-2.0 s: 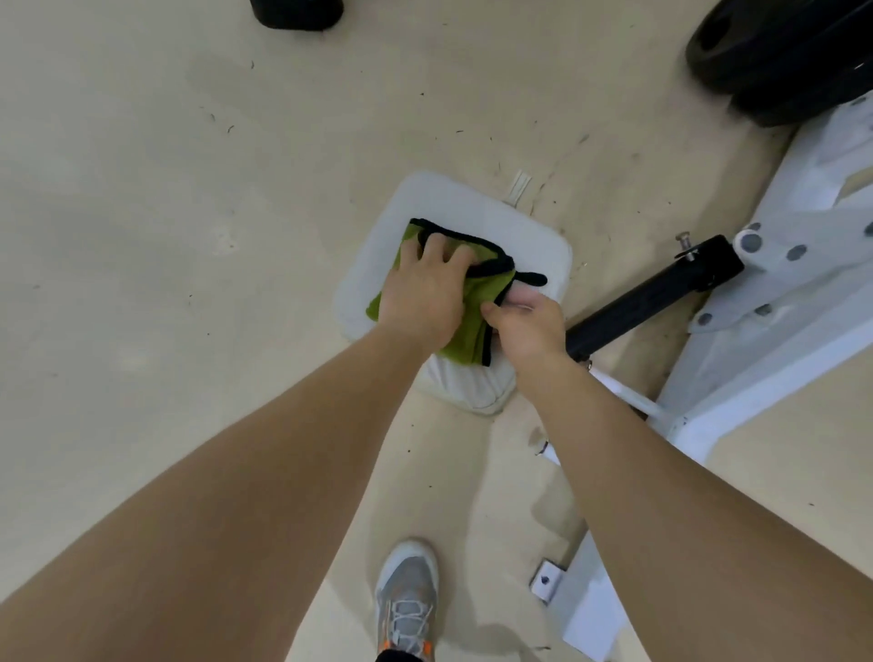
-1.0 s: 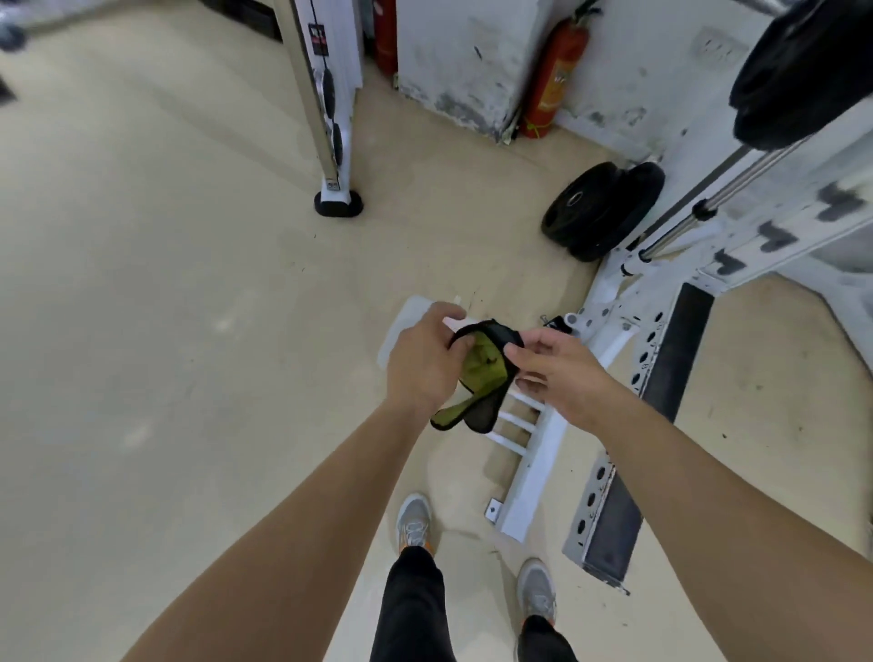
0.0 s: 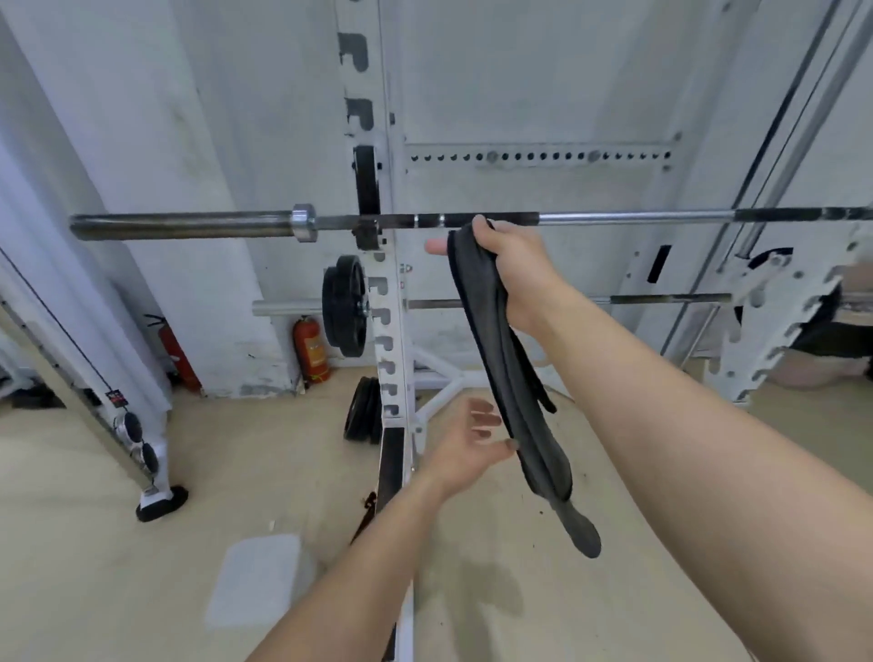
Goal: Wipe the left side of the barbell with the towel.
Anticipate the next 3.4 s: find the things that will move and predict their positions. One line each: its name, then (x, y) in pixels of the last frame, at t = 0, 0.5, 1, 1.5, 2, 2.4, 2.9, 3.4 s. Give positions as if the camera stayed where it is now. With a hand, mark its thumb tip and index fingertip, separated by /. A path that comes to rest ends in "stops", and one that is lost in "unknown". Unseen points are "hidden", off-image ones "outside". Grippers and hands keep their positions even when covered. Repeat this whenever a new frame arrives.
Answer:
green and grey towel: (510, 375) (572, 336) (490, 207) (462, 234) (468, 230) (432, 232) (459, 228) (419, 230)
left hand: (520, 445)/(501, 421) (563, 368)/(554, 367) (461, 122)/(458, 140) (457, 204)/(444, 225) (516, 203)/(507, 219) (427, 206)/(418, 221) (511, 206)/(497, 221) (409, 224)/(406, 213)
right hand: (477, 220)/(443, 248) (639, 135)/(595, 147) (610, 107)/(607, 107) (473, 234)/(480, 215) (531, 238)/(542, 225) (433, 226)/(439, 215) (520, 233)/(531, 222) (424, 225)/(421, 209)

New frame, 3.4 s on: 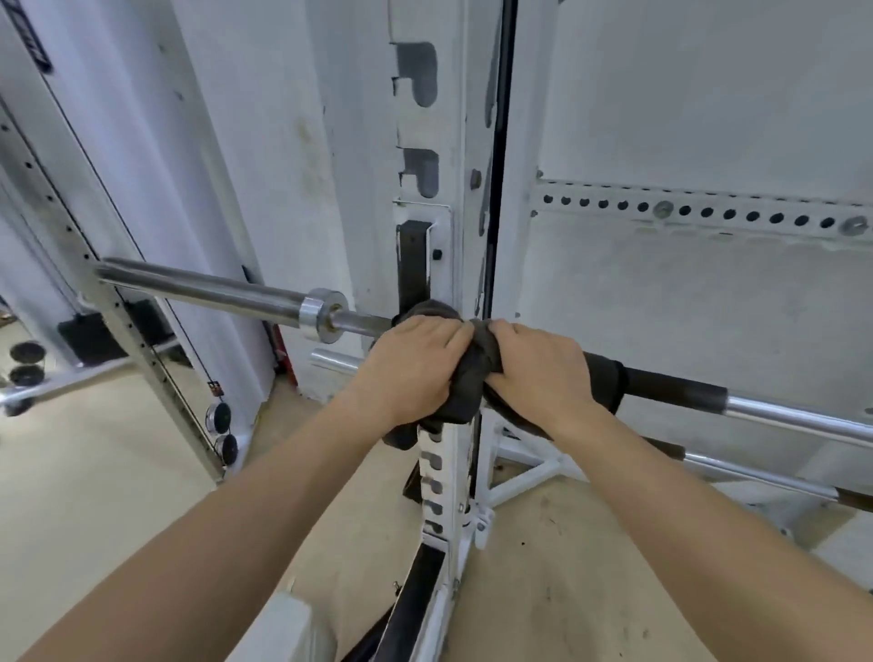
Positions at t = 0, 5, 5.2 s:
green and grey towel: (475, 369) (397, 279) (468, 252)
left hand: (453, 363)/(461, 332) (457, 344)/(483, 361) (460, 295)/(443, 284)
right hand: (485, 360)/(489, 330) (401, 209)/(430, 204) (490, 183)/(503, 190)

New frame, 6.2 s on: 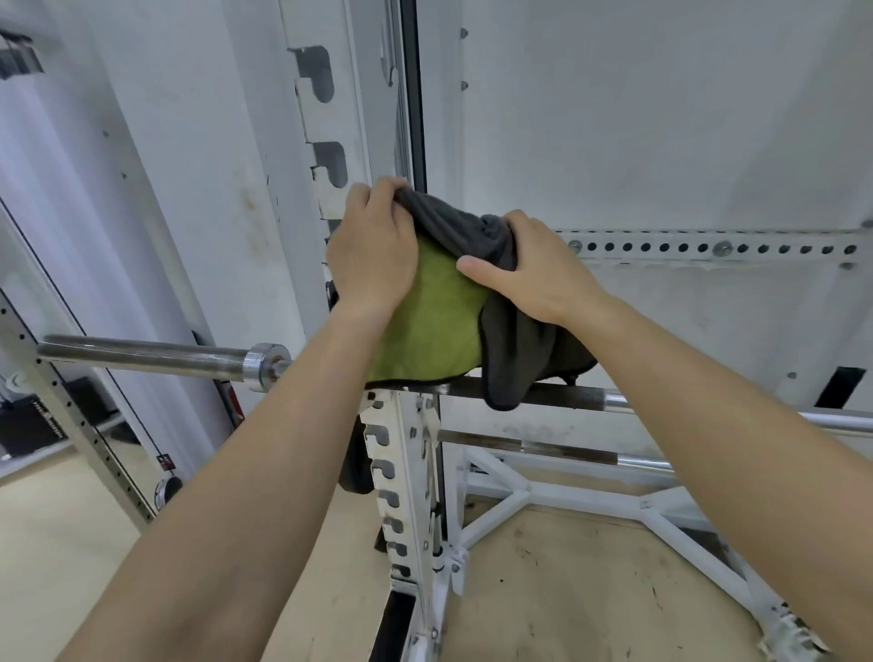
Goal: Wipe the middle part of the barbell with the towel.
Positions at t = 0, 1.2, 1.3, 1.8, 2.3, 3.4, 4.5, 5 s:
green and grey towel: (457, 300) (651, 417) (732, 437) (657, 414) (705, 417) outside outside outside
left hand: (389, 202)/(402, 189) (657, 371)/(630, 377) (755, 379)/(720, 384) (656, 376)/(620, 387) (666, 420)/(648, 388) outside outside outside
right hand: (461, 257)/(493, 242) (679, 392)/(682, 383) (781, 399)/(772, 391) (668, 411)/(662, 367) (736, 430)/(739, 401) outside outside outside

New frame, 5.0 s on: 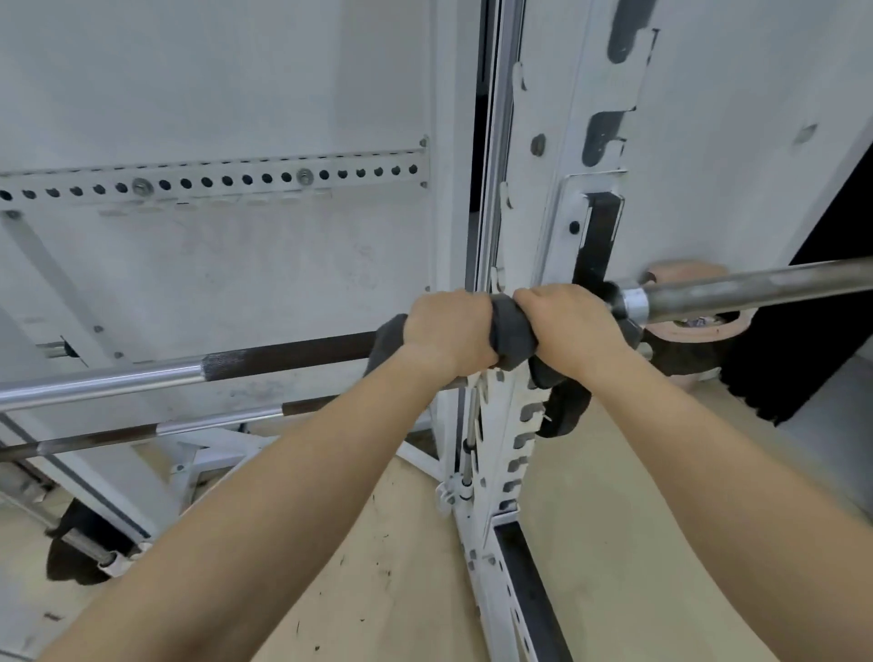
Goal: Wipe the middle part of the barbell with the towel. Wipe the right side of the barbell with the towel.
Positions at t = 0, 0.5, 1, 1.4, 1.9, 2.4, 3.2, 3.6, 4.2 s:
green and grey towel: (507, 336) (401, 343) (393, 347) (539, 329) (494, 322) (697, 315) (855, 464) outside outside
left hand: (491, 335)/(478, 320) (384, 351)/(378, 318) (384, 351)/(370, 318) (532, 318)/(519, 294) (497, 327)/(481, 296) (699, 294)/(671, 244) (861, 416)/(842, 383) outside outside
right hand: (529, 324)/(523, 310) (400, 343)/(409, 325) (427, 350)/(412, 327) (573, 336)/(559, 316) (519, 329)/(507, 303) (779, 289)/(786, 278) outside outside outside

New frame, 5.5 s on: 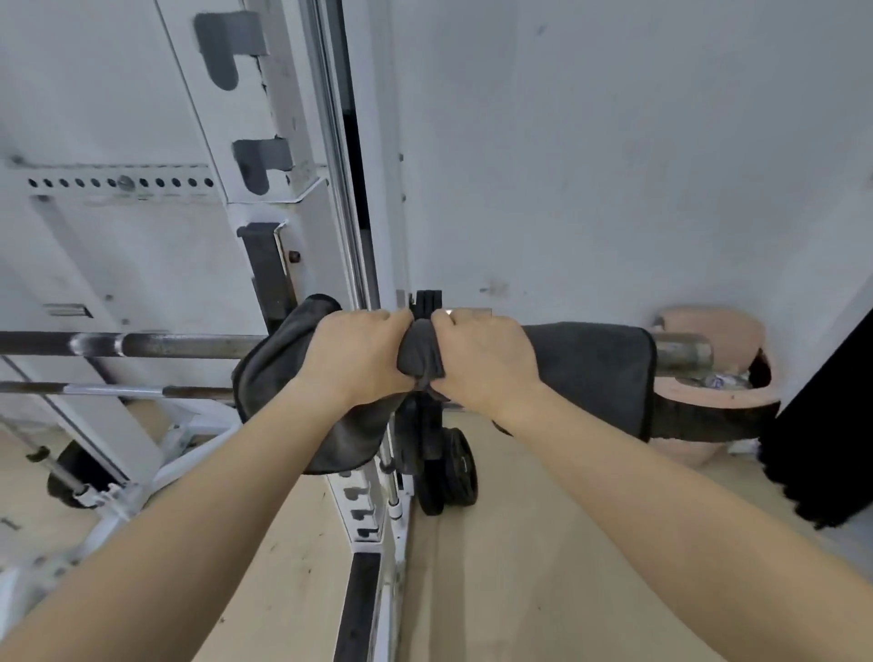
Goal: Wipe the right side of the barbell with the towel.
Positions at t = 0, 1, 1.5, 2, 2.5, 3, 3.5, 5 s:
green and grey towel: (430, 366) (434, 368) (450, 372) (444, 376) (530, 367) (566, 388) (461, 371) (651, 382)
left hand: (425, 370)/(399, 339) (418, 368)/(395, 339) (414, 358)/(394, 341) (417, 356)/(399, 337) (540, 362)/(517, 339) (631, 359)/(611, 339) (409, 380)/(390, 341) (679, 376)/(641, 335)
right hand: (436, 375)/(443, 338) (435, 363)/(441, 341) (435, 375)/(450, 347) (425, 373)/(440, 349) (547, 367)/(562, 338) (625, 370)/(647, 343) (419, 348)/(421, 326) (709, 416)/(698, 357)

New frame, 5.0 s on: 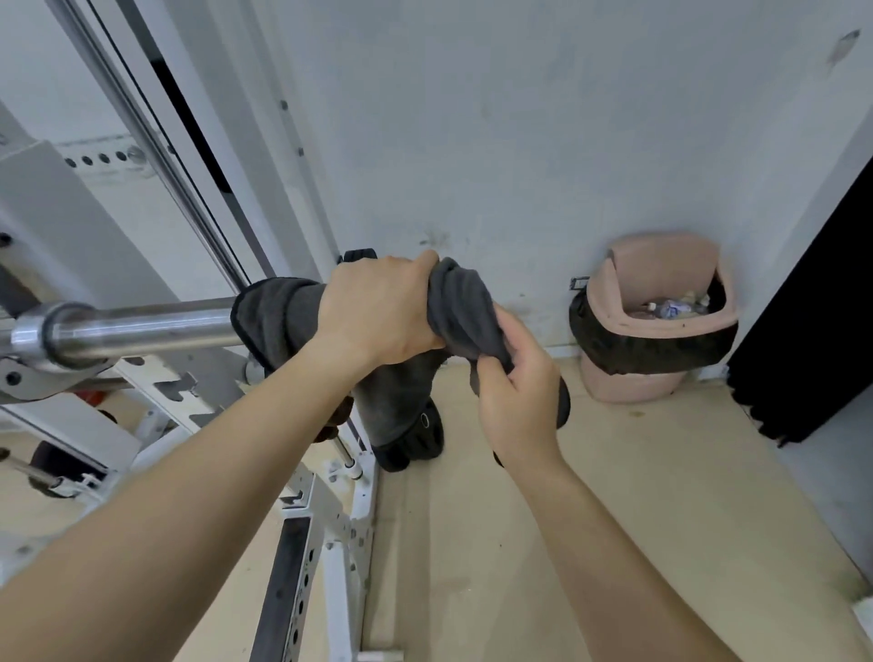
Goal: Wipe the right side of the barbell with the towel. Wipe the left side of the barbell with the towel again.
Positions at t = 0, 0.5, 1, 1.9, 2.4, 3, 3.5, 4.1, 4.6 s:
green and grey towel: (430, 334) (430, 342) (405, 349) (247, 333) (203, 386) outside outside outside outside
left hand: (465, 324)/(419, 283) (463, 317)/(422, 281) (442, 320)/(414, 287) (219, 340)/(206, 306) (160, 440)/(158, 382) outside outside outside outside
right hand: (490, 366)/(479, 302) (491, 360)/(475, 289) (454, 366)/(477, 280) (242, 344)/(255, 294) (202, 408)/(194, 378) outside outside outside outside

